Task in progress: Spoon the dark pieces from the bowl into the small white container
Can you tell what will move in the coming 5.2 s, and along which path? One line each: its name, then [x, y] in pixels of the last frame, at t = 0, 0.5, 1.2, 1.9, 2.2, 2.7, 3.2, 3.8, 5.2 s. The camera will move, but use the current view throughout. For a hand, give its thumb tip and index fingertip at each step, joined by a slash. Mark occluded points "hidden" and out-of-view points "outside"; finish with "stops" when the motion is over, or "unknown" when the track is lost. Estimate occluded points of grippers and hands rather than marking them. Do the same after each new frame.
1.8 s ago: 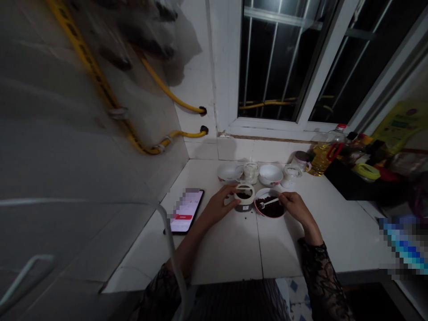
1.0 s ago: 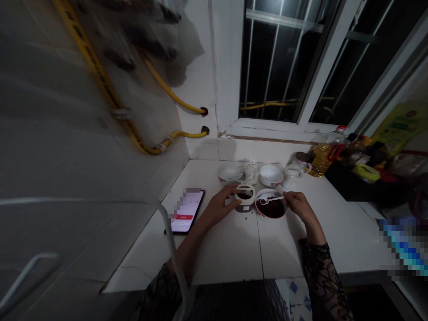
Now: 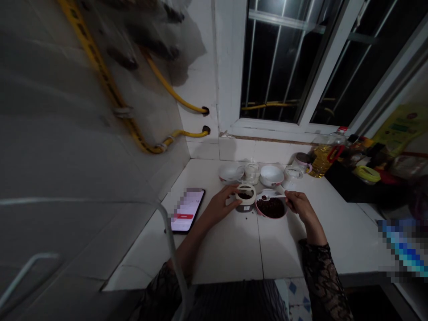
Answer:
small white spoon: [273, 197] [272, 197] [252, 194] [281, 198] [276, 200] [277, 202] [274, 198] [278, 197] [272, 205]
right hand: [283, 191]/[287, 201] [281, 191]/[286, 202] [261, 193]/[261, 200] [287, 194]/[291, 203] [281, 195]/[283, 203] [280, 199]/[283, 205] [275, 194]/[278, 201] [283, 190]/[288, 203] [278, 198]/[286, 208]

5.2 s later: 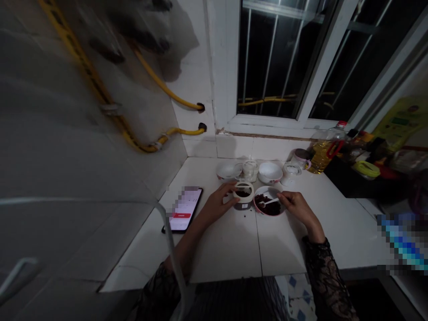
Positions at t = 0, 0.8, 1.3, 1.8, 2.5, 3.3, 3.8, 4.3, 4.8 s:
small white spoon: [270, 202] [274, 196] [275, 196] [272, 191] [268, 186] [274, 199] [274, 197] [270, 195] [274, 194]
right hand: [277, 195]/[284, 205] [282, 188]/[288, 201] [281, 189]/[288, 200] [279, 185]/[285, 197] [279, 184]/[280, 196] [281, 190]/[291, 203] [280, 189]/[289, 202] [276, 189]/[275, 195] [281, 186]/[285, 199]

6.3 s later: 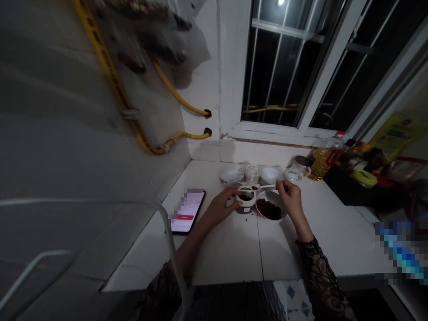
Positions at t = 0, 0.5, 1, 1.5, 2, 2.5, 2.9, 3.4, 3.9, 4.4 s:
small white spoon: [264, 186] [269, 188] [273, 199] [274, 197] [274, 198] [274, 199] [274, 196] [251, 195] [276, 197] [275, 197]
right hand: [276, 180]/[275, 193] [280, 184]/[278, 191] [277, 193]/[278, 200] [283, 189]/[284, 200] [281, 189]/[286, 201] [280, 191]/[286, 202] [281, 188]/[286, 200] [259, 193]/[259, 199] [282, 190]/[283, 198] [281, 191]/[282, 200]

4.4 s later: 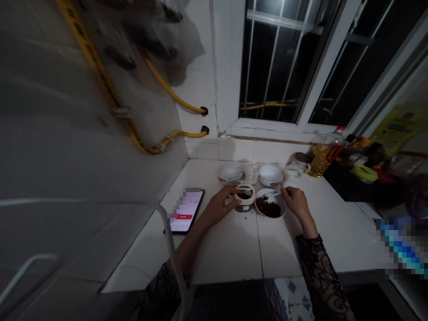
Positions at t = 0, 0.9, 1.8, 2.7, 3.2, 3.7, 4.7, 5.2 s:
small white spoon: [275, 194] [274, 195] [273, 194] [275, 196] [273, 197] [273, 194] [272, 194] [254, 192]
right hand: [280, 189]/[282, 197] [281, 186]/[285, 198] [280, 185]/[284, 197] [282, 188]/[284, 196] [279, 191]/[279, 199] [281, 186]/[285, 198] [279, 187]/[283, 198] [263, 188]/[264, 197]

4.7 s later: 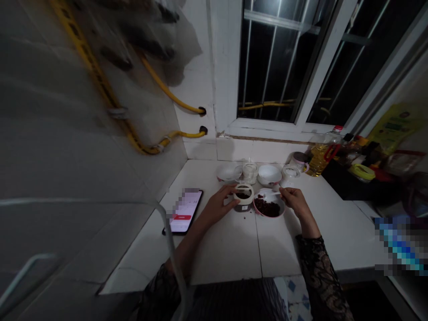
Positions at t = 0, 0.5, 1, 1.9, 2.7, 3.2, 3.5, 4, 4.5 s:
small white spoon: [270, 193] [252, 192] [276, 195] [274, 198] [272, 195] [272, 195] [272, 195] [265, 185] [267, 187]
right hand: [277, 186]/[282, 197] [261, 187]/[262, 197] [281, 187]/[283, 194] [282, 189]/[284, 200] [280, 186]/[285, 199] [280, 187]/[284, 199] [280, 187]/[285, 199] [275, 178]/[277, 192] [277, 183]/[275, 191]

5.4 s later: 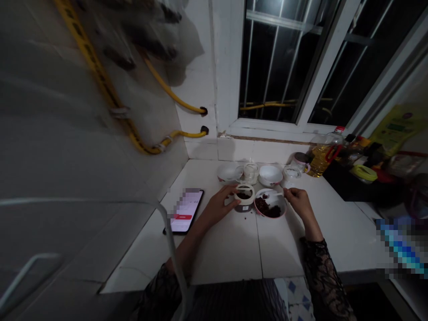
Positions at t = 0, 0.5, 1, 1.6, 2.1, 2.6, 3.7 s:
small white spoon: [274, 195] [273, 195] [273, 195] [262, 187] [268, 189] [274, 199] [275, 198]
right hand: [282, 188]/[285, 199] [281, 187]/[285, 200] [280, 187]/[284, 199] [274, 180]/[275, 193] [279, 184]/[277, 192] [277, 193]/[279, 203] [282, 189]/[286, 200]

